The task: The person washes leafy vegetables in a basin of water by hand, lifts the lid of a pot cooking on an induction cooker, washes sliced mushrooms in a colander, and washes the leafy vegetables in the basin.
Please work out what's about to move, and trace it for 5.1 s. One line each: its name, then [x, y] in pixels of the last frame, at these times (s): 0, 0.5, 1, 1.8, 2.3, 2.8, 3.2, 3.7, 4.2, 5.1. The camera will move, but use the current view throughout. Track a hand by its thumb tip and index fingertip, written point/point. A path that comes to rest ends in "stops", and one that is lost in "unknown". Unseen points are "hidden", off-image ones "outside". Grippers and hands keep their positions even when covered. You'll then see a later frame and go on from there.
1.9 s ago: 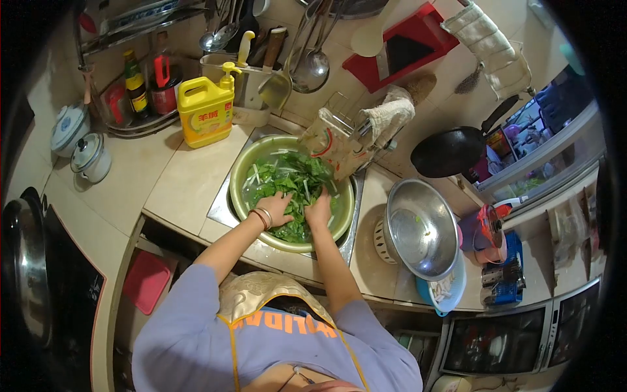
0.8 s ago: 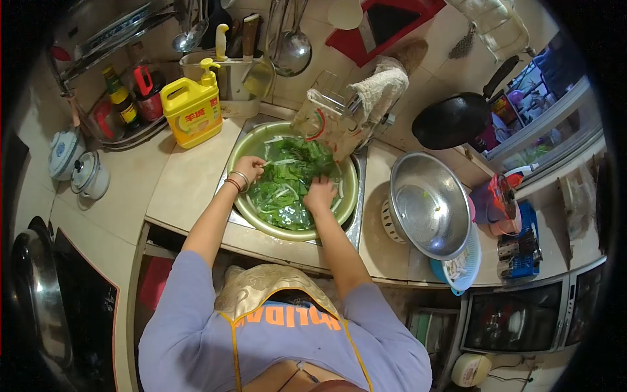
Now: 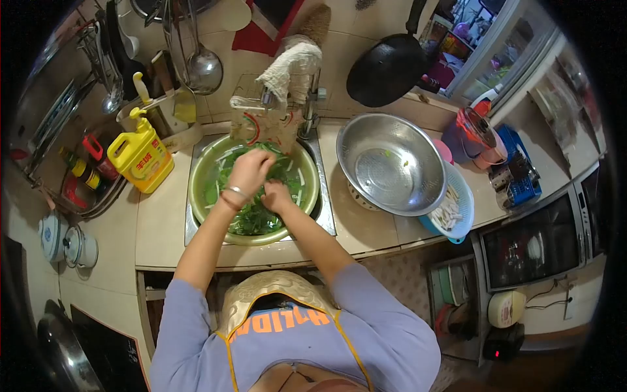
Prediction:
bunch of leafy greens: [255, 194] [246, 173] [250, 187] [251, 188] [246, 189] [249, 185] [251, 186] [253, 183] [253, 188] [250, 187]
small green leaf piece: [274, 155] [387, 154] [363, 160] stops
left hand: [271, 161]/[271, 158] [389, 157]/[391, 151] [243, 205]/[227, 185] [235, 199]/[225, 176] [264, 225]/[252, 194] [248, 214]/[253, 194] [241, 194]/[228, 172] [249, 192]/[235, 184] [245, 194]/[231, 175] [261, 208]/[244, 191]
right hand: [263, 194]/[264, 184] [254, 190]/[257, 175] [262, 201]/[271, 183] [268, 189]/[278, 166] [254, 215]/[257, 186] [270, 209]/[266, 191] [271, 190]/[277, 167] [264, 197]/[274, 180] [266, 186]/[279, 169] [262, 214]/[262, 197]

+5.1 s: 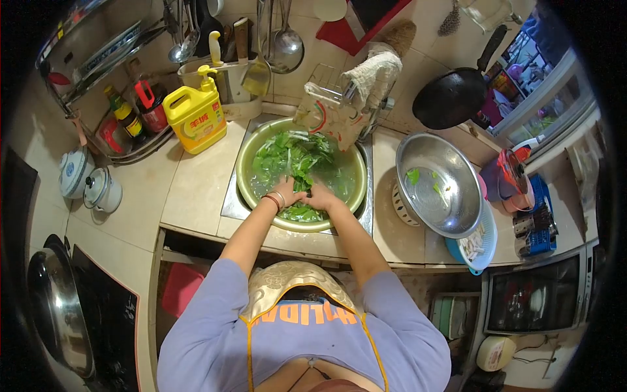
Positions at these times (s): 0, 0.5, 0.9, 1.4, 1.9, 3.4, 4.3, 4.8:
long green leaf: hidden hidden hidden hidden hidden hidden [326, 157] [430, 178]
left hand: [304, 197]/[290, 176] [286, 180]/[273, 151] [295, 190]/[288, 165] [293, 186]/[294, 158] [293, 181]/[278, 161] [287, 182]/[292, 172] [292, 178]/[287, 169] [295, 181]/[292, 172]
right hand: [304, 202]/[307, 187] [325, 179]/[335, 162] [302, 197]/[305, 171] [311, 183]/[316, 163] [309, 190]/[328, 167] [300, 190]/[298, 178] [334, 159]/[335, 154] [441, 168]/[453, 151]

